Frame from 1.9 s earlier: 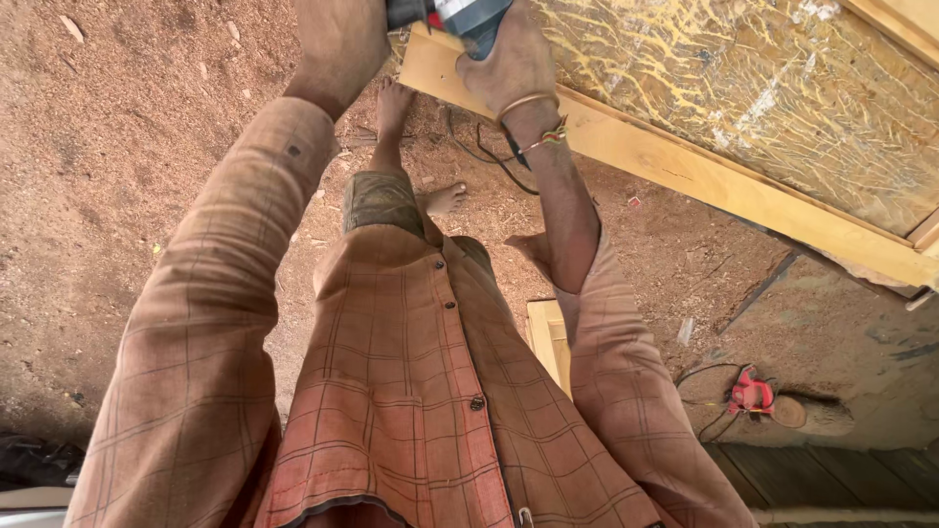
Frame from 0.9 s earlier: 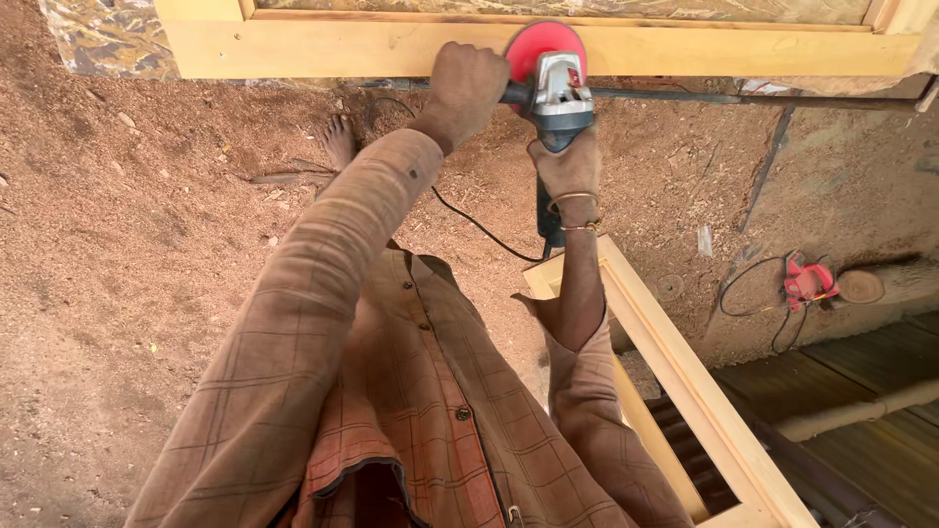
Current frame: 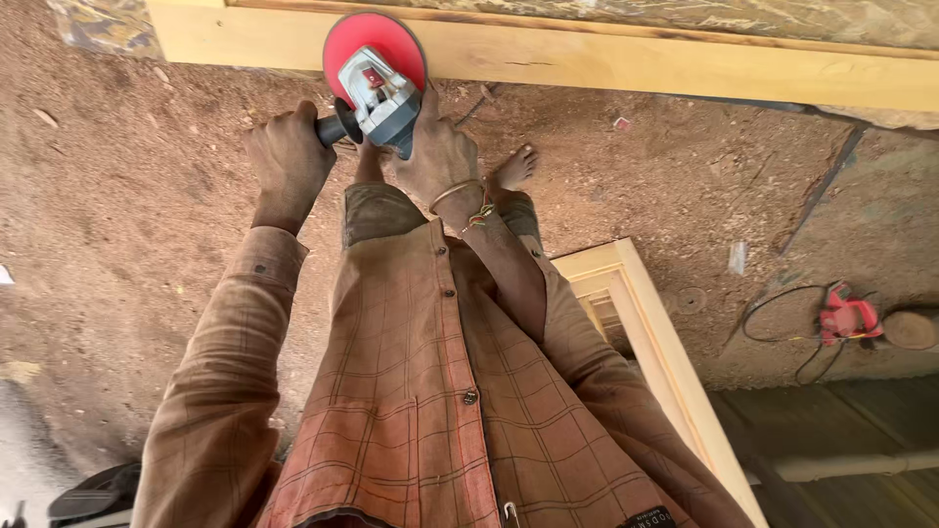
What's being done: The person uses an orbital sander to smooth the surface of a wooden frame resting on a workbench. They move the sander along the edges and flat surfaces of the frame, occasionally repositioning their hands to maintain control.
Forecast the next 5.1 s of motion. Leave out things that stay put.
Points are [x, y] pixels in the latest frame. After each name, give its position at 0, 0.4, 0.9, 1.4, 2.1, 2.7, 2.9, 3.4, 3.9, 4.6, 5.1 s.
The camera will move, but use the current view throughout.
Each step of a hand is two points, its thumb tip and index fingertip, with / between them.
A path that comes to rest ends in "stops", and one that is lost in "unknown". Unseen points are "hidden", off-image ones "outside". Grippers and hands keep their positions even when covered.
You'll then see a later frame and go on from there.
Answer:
angle grinder sander with red disc: [379, 91] [683, 81] [727, 84] [426, 88] [753, 61] [879, 63] [741, 67] [633, 100] [912, 107] [618, 91] [839, 136]
left hand: [318, 131]/[312, 131] [600, 75]/[597, 74] [645, 82]/[642, 84] [375, 129]/[372, 126] [651, 74]/[647, 70] [783, 45]/[796, 27] [651, 75]/[652, 63] [563, 121]/[558, 135] [802, 92]/[804, 89] [558, 122]/[559, 127] [754, 136]/[758, 128]
right hand: [398, 153]/[433, 98] [658, 135]/[708, 105] [690, 136]/[745, 107] [454, 140]/[483, 76] [739, 114]/[794, 80] [827, 112]/[882, 89] [721, 123]/[772, 88] [649, 152]/[698, 94] [872, 155]/[932, 132] [642, 145]/[681, 88] [821, 178]/[868, 151]

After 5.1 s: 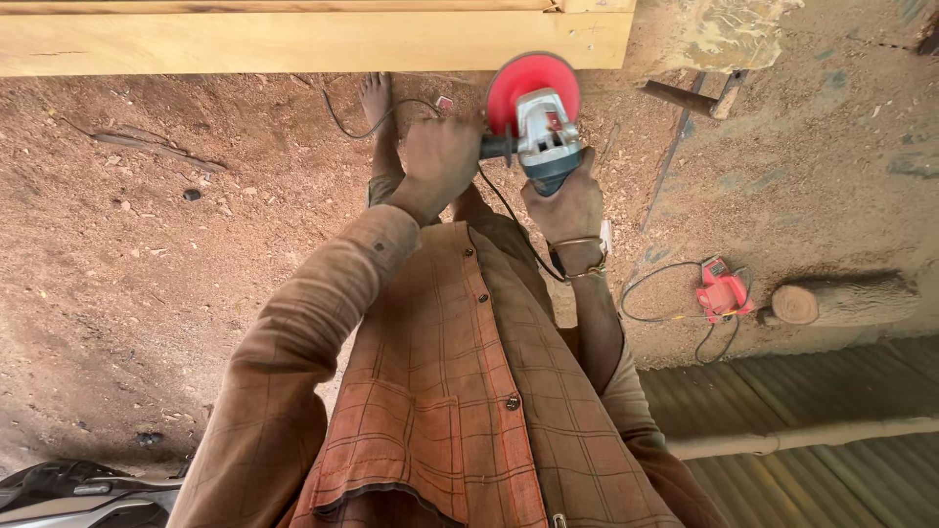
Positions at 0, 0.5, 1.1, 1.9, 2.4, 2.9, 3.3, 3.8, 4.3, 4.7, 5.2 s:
angle grinder sander with red disc: [544, 132] [633, 82] [596, 136] [620, 108] [645, 54] outside outside [632, 167] [656, 229] [621, 189] [637, 121]
rectangular pale wooden frame: [264, 35] [264, 35] [264, 35] [264, 35] [264, 35] [264, 35] [264, 35] [264, 35] outside [330, 4] outside
left hand: [467, 139]/[469, 130] [548, 81]/[551, 76] [517, 129]/[518, 123] [544, 75]/[549, 72] [553, 40]/[558, 33] outside outside [574, 134]/[574, 135] [507, 127]/[545, 84] [494, 163]/[523, 111] [561, 87]/[574, 70]
right hand: [533, 179]/[576, 145] [607, 137]/[658, 103] [570, 180]/[615, 162] [593, 140]/[640, 128] [606, 107]/[651, 99] [626, 29]/[678, 8] [641, 25]/outside [603, 194]/[645, 189] [616, 238]/[658, 241] [590, 210]/[632, 207] [597, 152]/[641, 147]

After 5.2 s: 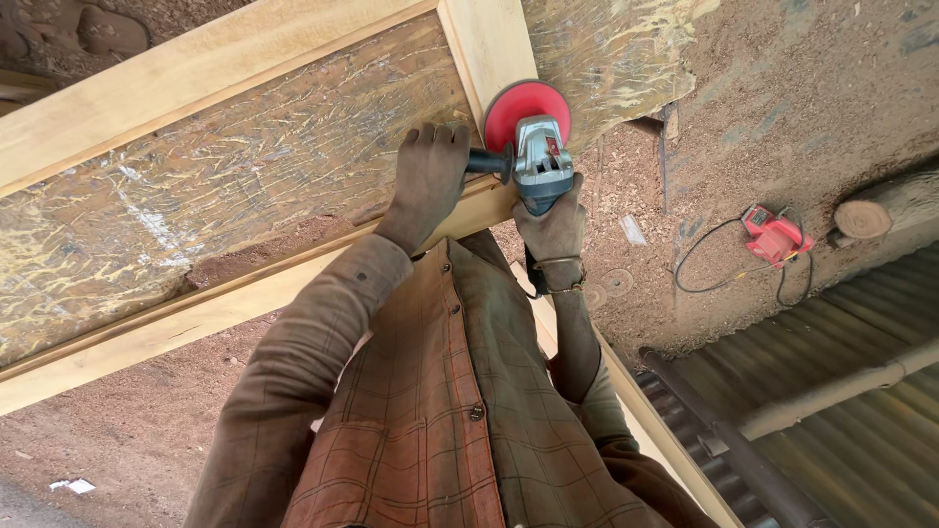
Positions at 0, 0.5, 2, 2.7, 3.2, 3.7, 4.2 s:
angle grinder sander with red disc: [538, 158] [529, 50] [535, 71] [540, 116] [561, 243] [546, 122] outside
left hand: [453, 163]/[455, 147] [438, 62]/[437, 52] [454, 62]/[455, 53] [468, 101]/[459, 94] [505, 213]/[505, 207] [479, 105]/[475, 98] outside
right hand: [517, 199]/[559, 176] [516, 105]/[564, 69] [512, 125]/[563, 98] [518, 166]/[562, 142] [529, 268]/[571, 257] [522, 168]/[570, 148] [523, 46]/[575, 7]

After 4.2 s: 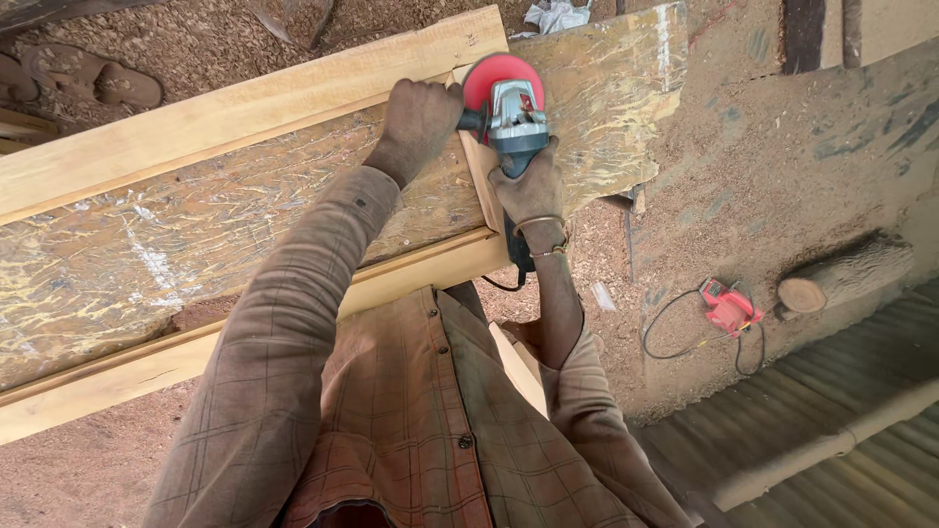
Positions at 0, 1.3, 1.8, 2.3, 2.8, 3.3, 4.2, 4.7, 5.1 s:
angle grinder sander with red disc: [515, 120] [548, 385] [571, 372] [565, 298] [530, 200] [546, 212] [544, 140] [274, 203] [193, 268]
rectangular pale wooden frame: [227, 242] [240, 279] [245, 270] [243, 283] [256, 301] stops
left hand: [441, 119]/[438, 105] [479, 344]/[496, 319] [433, 334]/[451, 304] [444, 339]/[457, 313] [437, 261]/[422, 223] [482, 205]/[479, 209] [473, 137]/[474, 137] [238, 250]/[232, 247] [181, 314]/[174, 314]
right hand: [499, 169]/[545, 139] [517, 403]/[559, 395] [542, 391]/[582, 385] [541, 333]/[583, 315] [518, 251]/[558, 221] [533, 255]/[570, 227] [530, 191]/[573, 162] [312, 255]/[315, 190] [249, 301]/[229, 247]

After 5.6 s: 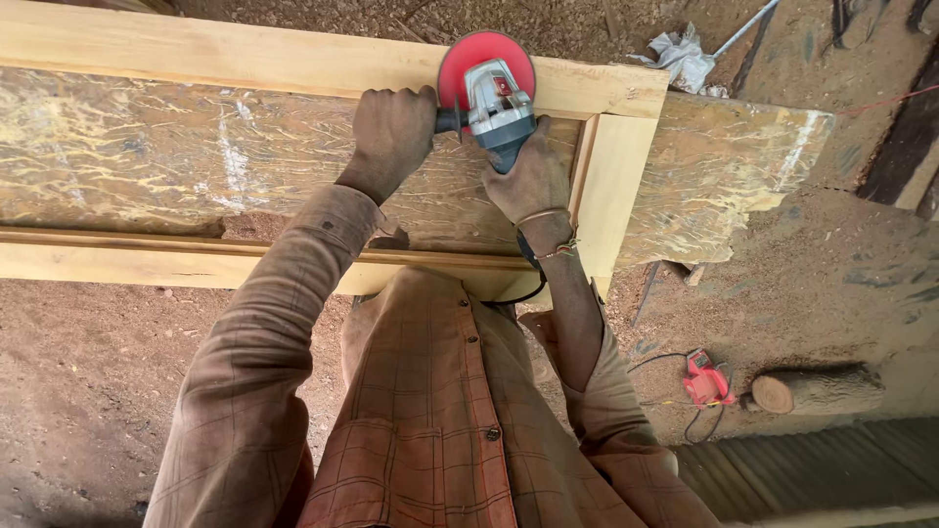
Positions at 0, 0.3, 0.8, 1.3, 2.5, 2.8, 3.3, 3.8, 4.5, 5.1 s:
angle grinder sander with red disc: [496, 103] [649, 152] [687, 163] [686, 177] [695, 163] [713, 141] [672, 223] [652, 251] [723, 88] [778, 8]
left hand: [422, 121]/[419, 115] [581, 135]/[574, 139] [618, 136]/[614, 138] [625, 148]/[617, 145] [635, 129]/[635, 129] [652, 107]/[650, 108] [609, 198]/[604, 197] [603, 221]/[598, 222] [648, 53]/[645, 54] outside
right hand: [493, 169]/[543, 122] [620, 202]/[671, 182] [651, 209]/[695, 197] [646, 217]/[694, 209] [664, 197]/[708, 190] [676, 180]/[730, 171] [635, 260]/[675, 255] [613, 275]/[656, 269] [680, 136]/[727, 128] [726, 73]/[802, 56]

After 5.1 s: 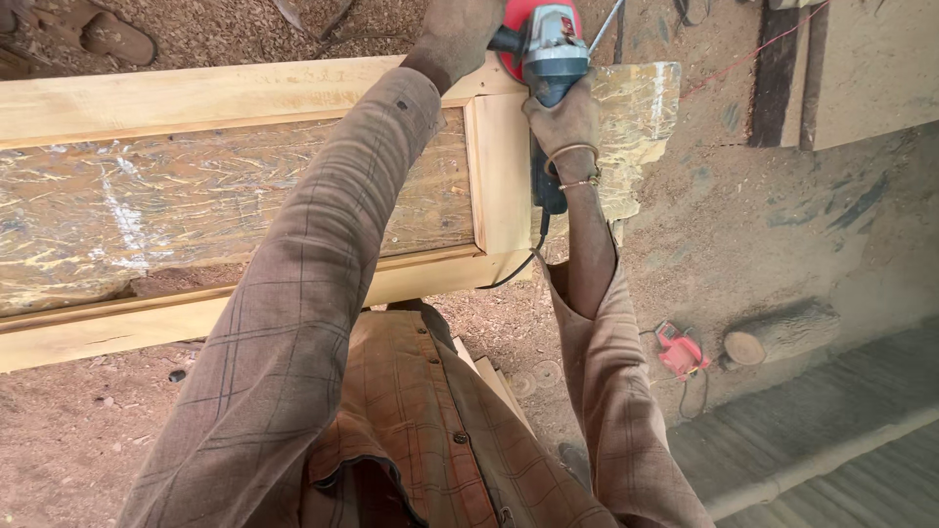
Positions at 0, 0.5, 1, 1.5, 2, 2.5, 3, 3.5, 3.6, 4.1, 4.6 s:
angle grinder sander with red disc: [552, 47] [625, 258] [609, 306] [572, 274] [504, 286] [500, 330] [474, 277] [480, 199] [495, 183] [495, 101] [502, 124]
left hand: [467, 38]/[478, 18] [514, 176]/[505, 103] [500, 166]/[490, 103] [442, 190]/[449, 148] [433, 285]/[433, 273] [439, 302]/[441, 296] [400, 263]/[400, 256] [413, 192]/[412, 188] [418, 179]/[418, 178] [417, 111]/[417, 104] [433, 123]/[429, 123]
right hand: [535, 107]/[590, 77] [586, 280]/[632, 273] [568, 323]/[603, 318] [536, 303]/[585, 289] [474, 330]/[532, 316] [465, 354]/[510, 350] [442, 309]/[481, 303] [463, 239]/[502, 224] [469, 222]/[508, 206] [481, 145]/[520, 124] [493, 167]/[531, 142]

